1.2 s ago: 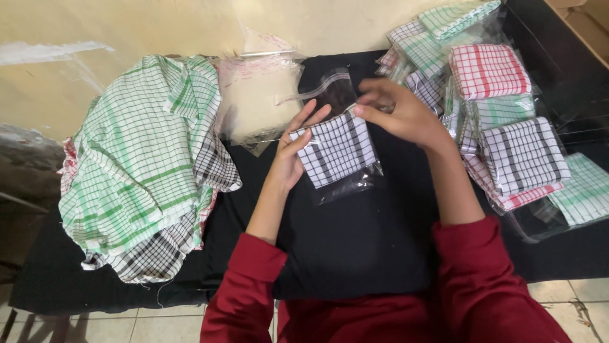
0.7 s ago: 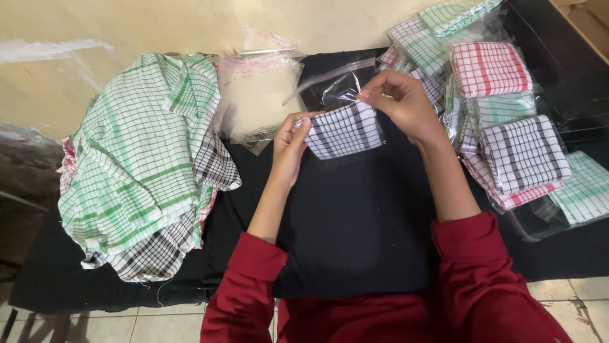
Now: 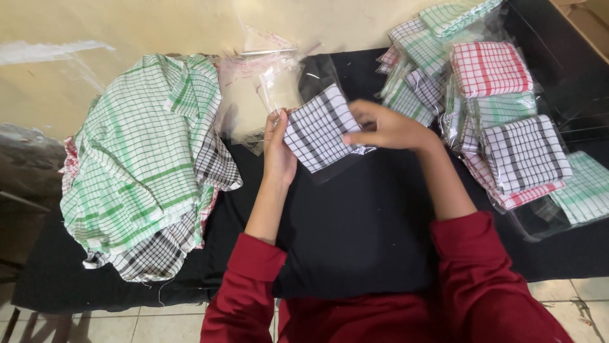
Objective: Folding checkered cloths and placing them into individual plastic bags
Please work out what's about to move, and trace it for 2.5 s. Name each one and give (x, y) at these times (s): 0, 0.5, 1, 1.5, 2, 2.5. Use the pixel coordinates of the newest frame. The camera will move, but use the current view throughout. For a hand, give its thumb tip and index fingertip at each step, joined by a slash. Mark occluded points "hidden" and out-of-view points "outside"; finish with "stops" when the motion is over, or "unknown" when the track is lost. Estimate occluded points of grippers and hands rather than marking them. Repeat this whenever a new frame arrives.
black-and-white checkered cloth in a clear plastic bag: (322, 129) (336, 123) (338, 134) (335, 164) stops
left hand: (282, 114)/(282, 118) (303, 122)/(304, 109) (300, 118)/(304, 119) (301, 127)/(282, 120) (332, 159)/(319, 141) (331, 158)/(320, 139)
right hand: (340, 143)/(336, 118) (354, 100)/(356, 74) (351, 100)/(353, 96) (361, 110)/(380, 103) (335, 163)/(342, 140) (337, 162)/(344, 139)

